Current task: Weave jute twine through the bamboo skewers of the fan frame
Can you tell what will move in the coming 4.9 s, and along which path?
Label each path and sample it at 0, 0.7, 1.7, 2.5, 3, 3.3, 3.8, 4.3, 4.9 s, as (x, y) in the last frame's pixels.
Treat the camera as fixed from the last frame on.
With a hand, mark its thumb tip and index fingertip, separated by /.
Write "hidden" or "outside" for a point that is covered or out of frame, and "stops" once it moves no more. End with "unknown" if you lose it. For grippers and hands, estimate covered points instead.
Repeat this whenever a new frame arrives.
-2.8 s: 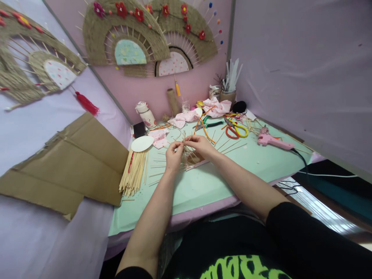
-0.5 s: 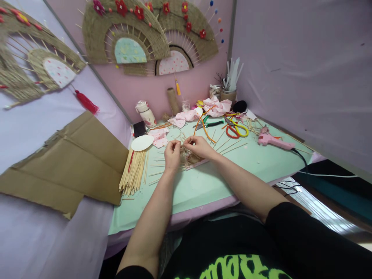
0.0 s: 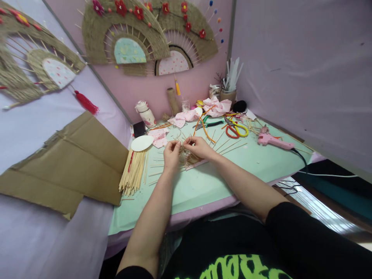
left hand: (181, 142)/(179, 143) (181, 141)/(179, 142) (183, 146)/(181, 141) (180, 141)/(178, 143) (180, 142)/(178, 142) (172, 139)/(178, 143) (185, 145)/(184, 145) stops
right hand: (184, 145)/(184, 146) (183, 145)/(182, 145) (184, 142)/(185, 143) (182, 145)/(182, 145) (183, 145)/(182, 143) (185, 142)/(186, 137) (185, 142)/(186, 141) (185, 141)/(185, 142) (186, 144)/(185, 145)

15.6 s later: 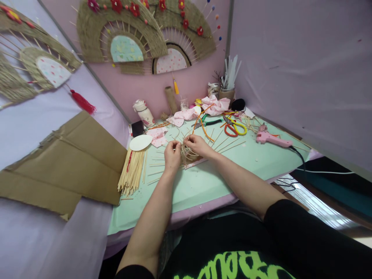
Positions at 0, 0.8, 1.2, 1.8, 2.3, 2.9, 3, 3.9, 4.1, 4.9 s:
right hand: (184, 142)/(184, 143) (184, 143)/(184, 144) (184, 143)/(184, 144) (184, 143)/(183, 144) (183, 140)/(184, 141) (184, 142)/(184, 140) (184, 143)/(184, 140) (185, 143)/(184, 139) (186, 143)/(185, 135) (185, 146)/(183, 145)

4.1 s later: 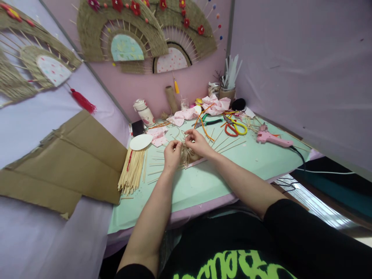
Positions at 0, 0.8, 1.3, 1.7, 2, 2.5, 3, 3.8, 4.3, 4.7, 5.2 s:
left hand: (181, 143)/(181, 144) (178, 141)/(177, 143) (168, 136)/(176, 140) (184, 143)/(183, 143) (183, 143)/(183, 144) (181, 141)/(180, 143) (184, 143)/(183, 143) (182, 143)/(182, 143) stops
right hand: (186, 142)/(185, 134) (185, 145)/(183, 144) (184, 143)/(185, 142) (184, 140)/(186, 138) (184, 139)/(185, 138) (182, 146)/(181, 142) (184, 139)/(185, 141) (183, 141)/(183, 142) stops

